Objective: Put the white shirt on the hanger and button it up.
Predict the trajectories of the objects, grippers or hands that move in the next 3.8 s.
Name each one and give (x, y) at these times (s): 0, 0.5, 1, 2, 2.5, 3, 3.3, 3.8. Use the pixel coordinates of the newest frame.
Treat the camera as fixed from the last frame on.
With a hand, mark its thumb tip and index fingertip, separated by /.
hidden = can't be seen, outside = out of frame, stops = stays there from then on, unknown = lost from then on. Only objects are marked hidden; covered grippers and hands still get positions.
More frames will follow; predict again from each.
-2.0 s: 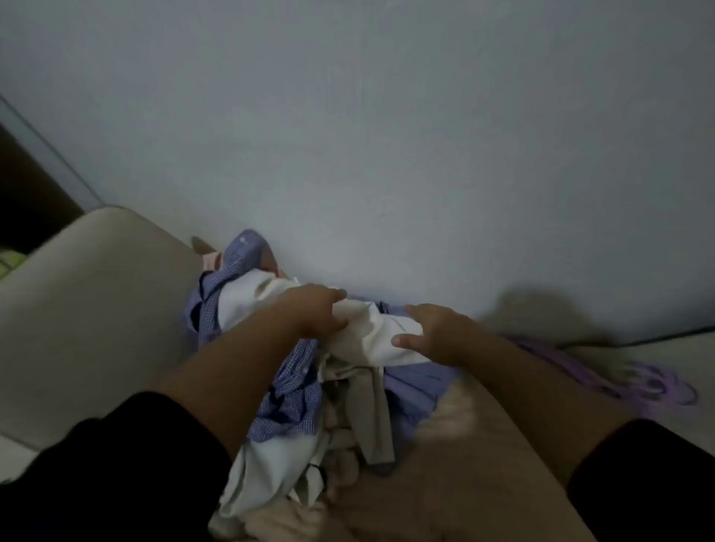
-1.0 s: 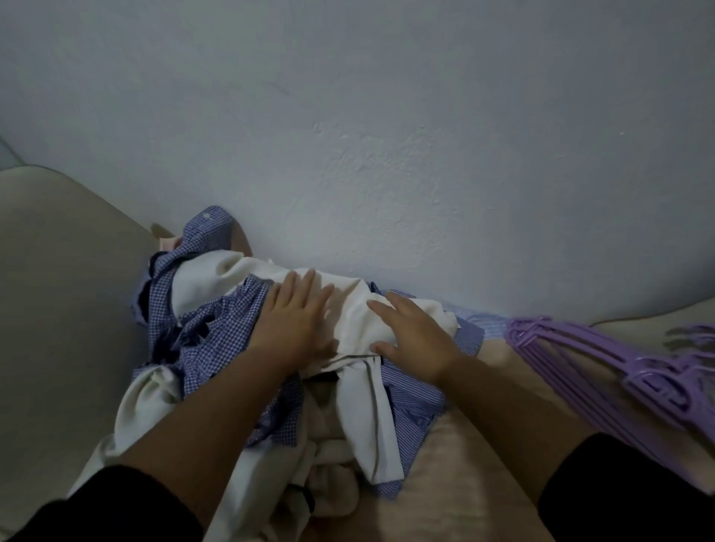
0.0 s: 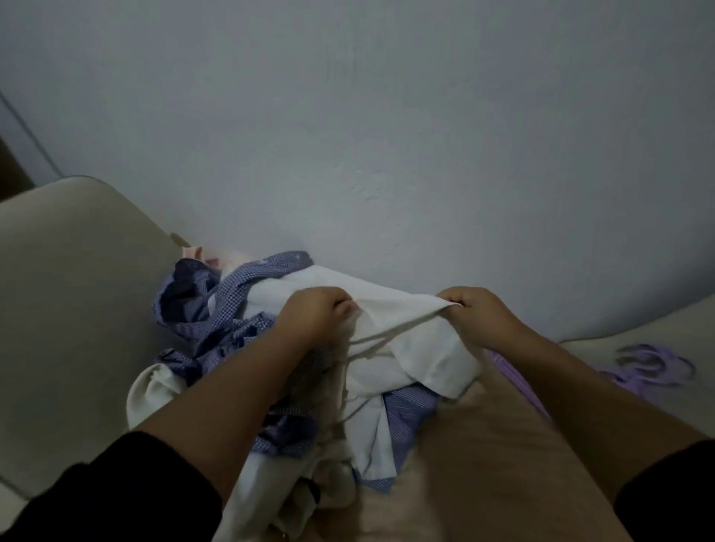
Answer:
white shirt with pink-trimmed collar: (385, 335) (439, 371) (463, 443) (364, 347) (378, 338) (490, 400) (640, 473) (508, 409)
blue checked shirt: (240, 341) (319, 475) (342, 473) (341, 422) stops
left hand: (349, 299)/(350, 303) (391, 342)/(389, 321) (379, 379)/(370, 352) (333, 326)/(329, 267) (361, 279)/(372, 243) (449, 222)/(494, 215) (464, 155)/(553, 198) (355, 86)/(418, 67)
right hand: (437, 307)/(423, 306) (475, 312)/(477, 321) (475, 399)/(471, 391) (352, 312)/(345, 301) (370, 299)/(358, 290) (567, 233)/(523, 242) outside outside

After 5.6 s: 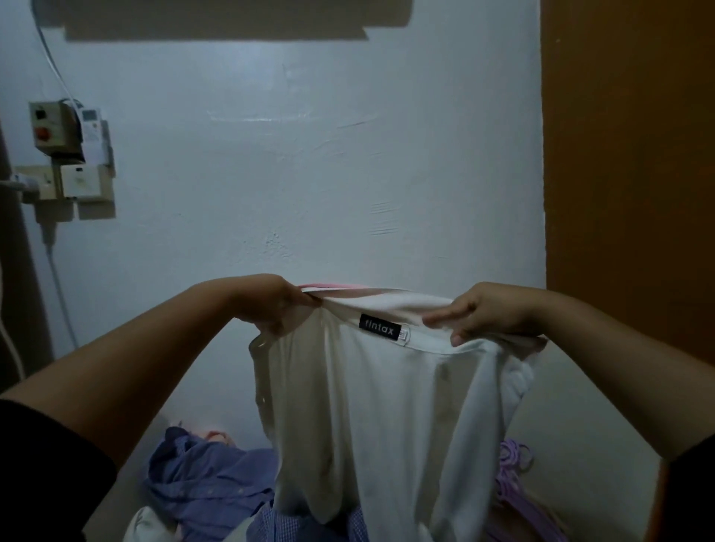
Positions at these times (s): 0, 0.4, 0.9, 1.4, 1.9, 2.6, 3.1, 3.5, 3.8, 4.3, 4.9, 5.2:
white shirt with pink-trimmed collar: (391, 419) (412, 355) (418, 278) (356, 427) (361, 507) (362, 505) (363, 505) (377, 508) (377, 508) (377, 508) outside outside
purple plastic hanger: (497, 488) (497, 488) (497, 488) (497, 488) (497, 488) (497, 488) (497, 488) (496, 487) (495, 487) (462, 473) (403, 509) (399, 507)
left hand: (293, 327)/(316, 317) (268, 243)/(310, 213) (206, 88)/(262, 28) (227, 318)/(271, 279) (304, 479)/(309, 457) (323, 486)/(321, 468) (416, 525)/(399, 494) outside/(392, 526) outside/(391, 529) (395, 523)/(380, 496) (306, 512)/(301, 505) (312, 496)/(314, 496)
right hand: (453, 345)/(423, 322) (487, 258)/(457, 228) (548, 94)/(507, 54) (455, 318)/(426, 297) (440, 470)/(421, 454) (423, 494)/(412, 483) (472, 513)/(485, 504) (478, 537)/(506, 501) (480, 534)/(505, 505) (455, 523)/(475, 485) outside/(420, 492) outside/(412, 487)

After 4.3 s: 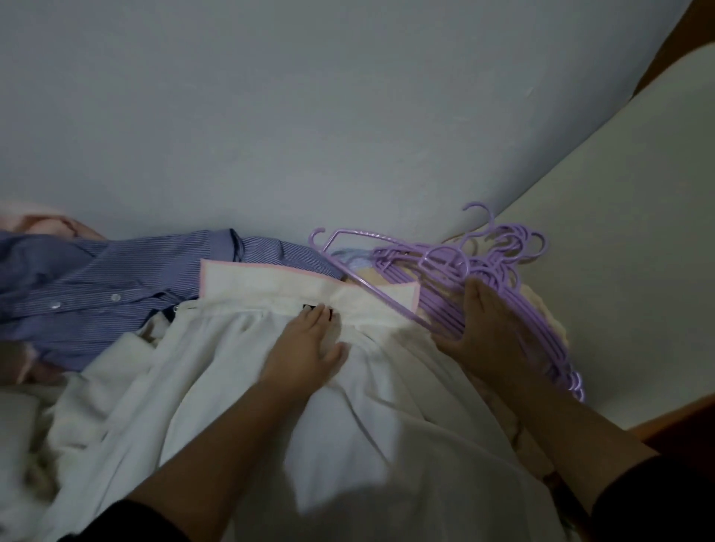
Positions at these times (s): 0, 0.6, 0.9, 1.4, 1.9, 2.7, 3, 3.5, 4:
white shirt with pink-trimmed collar: (318, 419) (264, 451) (250, 463) (196, 526) (261, 431) (295, 401) (298, 400) (308, 387) (290, 387)
purple plastic hanger: (445, 268) (356, 310) (350, 309) (337, 303) (311, 297) (314, 299) (315, 301) (304, 292) (306, 281)
left hand: (347, 338)/(329, 302) (218, 327)/(212, 315) (222, 311)/(230, 306) (237, 285)/(240, 244) (254, 357)/(242, 326) (308, 356)/(300, 281) (307, 360)/(300, 291) (302, 356)/(287, 303) (312, 330)/(298, 274)
right hand: (430, 335)/(464, 288) (365, 372)/(386, 297) (359, 369)/(375, 294) (359, 385)/(372, 315) (333, 383)/(343, 305) (399, 310)/(401, 321) (406, 315)/(396, 310) (423, 266)/(414, 257) (353, 312)/(350, 293)

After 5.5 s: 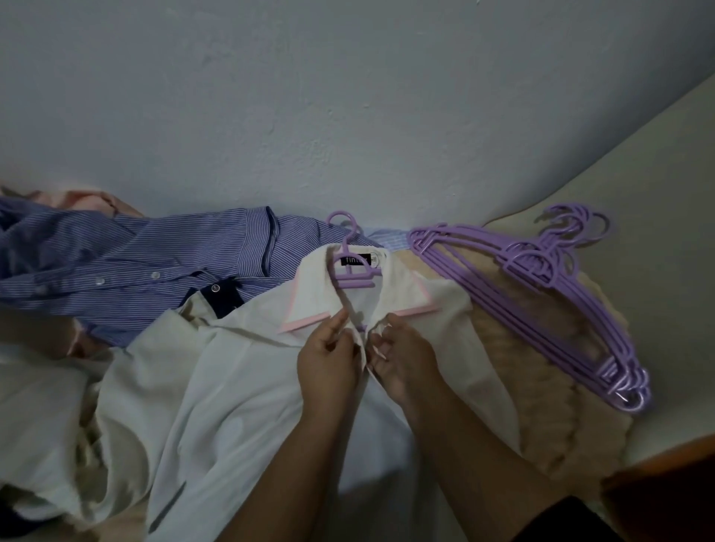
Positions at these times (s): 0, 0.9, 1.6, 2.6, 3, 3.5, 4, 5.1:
white shirt with pink-trimmed collar: (363, 419) (361, 404) (357, 409) (357, 411) (362, 434) (361, 454) (360, 451) (358, 459)
left hand: (345, 331)/(345, 309) (352, 314)/(355, 299) (351, 339)/(349, 319) (356, 326)/(342, 313) (367, 396)/(350, 355) (355, 394)/(339, 369) (358, 387)/(344, 366) (367, 392)/(351, 373)
right hand: (382, 334)/(374, 324) (369, 309)/(365, 304) (359, 328)/(352, 323) (371, 320)/(372, 313) (395, 382)/(392, 371) (380, 399)/(379, 382) (376, 385)/(368, 391) (377, 385)/(369, 379)

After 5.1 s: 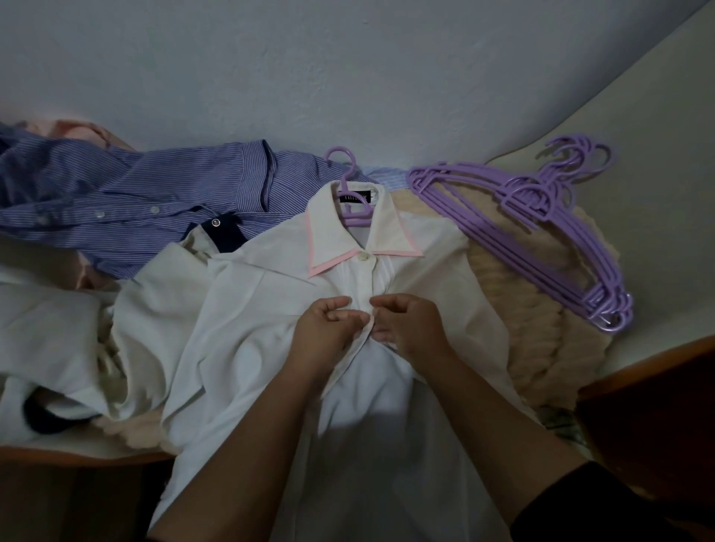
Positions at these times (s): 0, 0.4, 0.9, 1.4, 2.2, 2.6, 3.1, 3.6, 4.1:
left hand: (366, 316)/(351, 301) (371, 314)/(356, 295) (364, 312)/(356, 302) (379, 324)/(360, 300) (372, 311)/(356, 294) (369, 314)/(354, 296) (372, 325)/(365, 316) (362, 317)/(368, 312) (370, 316)/(372, 318)
right hand: (375, 310)/(368, 304) (372, 306)/(376, 302) (380, 314)/(387, 311) (381, 311)/(396, 308) (379, 312)/(399, 307) (375, 312)/(395, 307) (373, 315)/(375, 308) (382, 315)/(375, 306) (379, 317)/(383, 313)

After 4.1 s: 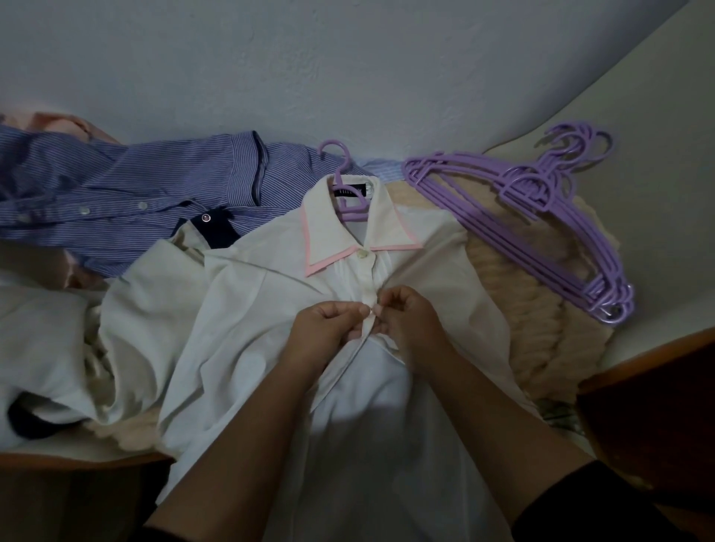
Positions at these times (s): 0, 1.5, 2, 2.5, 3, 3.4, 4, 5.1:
white shirt with pink-trimmed collar: (357, 374) (364, 378) (362, 378) (362, 378) (360, 383) (357, 384) (364, 366) (367, 389)
left hand: (366, 312)/(368, 315) (373, 315)/(366, 338) (357, 335)/(364, 344) (365, 335)/(366, 334) (367, 336)/(370, 330) (360, 316)/(373, 318) (358, 277)/(372, 271) (368, 335)/(375, 335)
right hand: (376, 313)/(380, 309) (371, 322)/(380, 313) (369, 331)/(370, 322) (363, 327)/(356, 319) (375, 324)/(376, 321) (387, 312)/(382, 309) (403, 286)/(394, 284) (383, 333)/(381, 329)

